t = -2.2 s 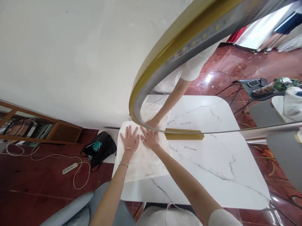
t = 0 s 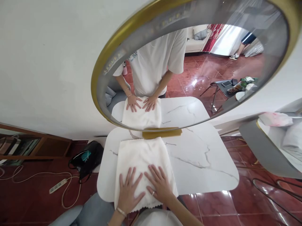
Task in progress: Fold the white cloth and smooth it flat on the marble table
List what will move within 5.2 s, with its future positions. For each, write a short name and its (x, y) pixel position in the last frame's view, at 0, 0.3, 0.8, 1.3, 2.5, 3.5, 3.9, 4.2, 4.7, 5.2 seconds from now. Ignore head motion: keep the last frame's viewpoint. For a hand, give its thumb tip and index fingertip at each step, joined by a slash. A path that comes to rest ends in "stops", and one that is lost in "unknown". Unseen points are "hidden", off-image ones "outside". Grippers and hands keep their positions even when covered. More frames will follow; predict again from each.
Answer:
white cloth with scalloped edges: (144, 174) (173, 169) (210, 163) (203, 150) (203, 170) (222, 192) (189, 186) (174, 186) (169, 181) (188, 182)
left hand: (143, 190)/(143, 174) (173, 188)/(172, 170) (213, 173)/(207, 156) (195, 137)/(191, 129) (178, 143)/(178, 140) (208, 160)/(209, 162) (186, 161)/(189, 162) (178, 161)/(182, 162) (179, 161)/(181, 161) (178, 156)/(175, 158)
right hand: (149, 187)/(145, 173) (177, 183)/(174, 170) (218, 163)/(220, 153) (207, 139)/(210, 130) (205, 159)/(207, 149) (227, 166)/(223, 165) (215, 182)/(208, 169) (180, 186)/(184, 165) (178, 167)/(181, 161) (216, 165)/(216, 167)

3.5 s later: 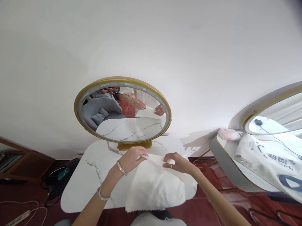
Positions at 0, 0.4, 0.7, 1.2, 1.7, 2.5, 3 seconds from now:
white cloth with scalloped edges: (155, 183) (132, 181) (122, 182) (123, 181) (134, 178) (150, 153) (147, 109)
left hand: (146, 157)/(148, 159) (128, 155)/(131, 157) (123, 155)/(127, 157) (124, 156)/(127, 157) (124, 153)/(123, 155) (116, 140)/(117, 142) (150, 90)/(148, 81)
right hand: (164, 165)/(165, 166) (160, 183)/(159, 173) (134, 189)/(141, 170) (142, 176)/(145, 170) (165, 169)/(168, 172) (183, 142)/(188, 141) (160, 108)/(169, 99)

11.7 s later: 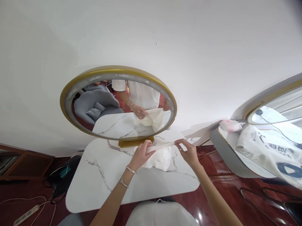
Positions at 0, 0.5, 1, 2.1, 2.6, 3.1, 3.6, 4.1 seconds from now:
white cloth with scalloped edges: (159, 156) (178, 149) (184, 153) (185, 165) (178, 169) (170, 163) (167, 156) (173, 151)
left hand: (155, 151)/(152, 146) (151, 152)/(151, 151) (156, 157)/(154, 160) (146, 158)/(145, 160) (149, 143)/(148, 141) (160, 145)/(156, 138) (159, 136)/(154, 137) (164, 132)/(161, 134)
right hand: (178, 144)/(175, 144) (203, 135)/(204, 133) (218, 135)/(218, 133) (238, 162)/(240, 156) (198, 135)/(200, 132) (174, 150)/(174, 143) (161, 140)/(160, 134) (168, 137)/(168, 131)

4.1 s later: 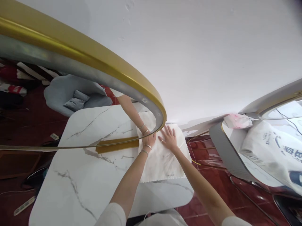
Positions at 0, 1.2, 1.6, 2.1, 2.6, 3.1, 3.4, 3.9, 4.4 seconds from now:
white cloth with scalloped edges: (164, 154) (160, 153) (164, 173) (163, 176) (145, 177) (124, 182) (104, 181) (88, 177) (81, 172)
left hand: (154, 131)/(152, 133) (171, 137)/(173, 130) (184, 162)/(184, 150) (160, 214)/(161, 193) (138, 162)/(135, 152) (119, 163)/(112, 153) (102, 164)/(95, 155) (85, 153)/(81, 146) (75, 151)/(70, 145)
right hand: (159, 137)/(160, 129) (169, 151)/(173, 141) (187, 193)/(190, 181) (173, 188)/(177, 176) (151, 163)/(153, 152) (129, 164)/(128, 154) (111, 165)/(110, 155) (92, 158)/(98, 146) (78, 154)/(81, 144)

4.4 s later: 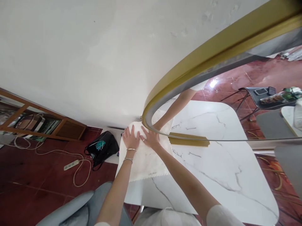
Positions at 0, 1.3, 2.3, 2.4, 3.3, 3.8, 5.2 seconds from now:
white cloth with scalloped edges: (144, 153) (148, 161) (178, 169) (188, 172) (163, 170) (199, 185) (207, 187)
left hand: (138, 132)/(133, 126) (145, 151)/(143, 141) (174, 160)/(177, 149) (183, 161)/(187, 150) (155, 161)/(153, 152) (198, 196)/(195, 178) (192, 183)/(193, 171)
right hand: (141, 135)/(142, 127) (150, 146)/(150, 137) (177, 162)/(176, 150) (187, 163)/(186, 151) (160, 163)/(160, 151) (201, 176)/(200, 166) (208, 178)/(213, 168)

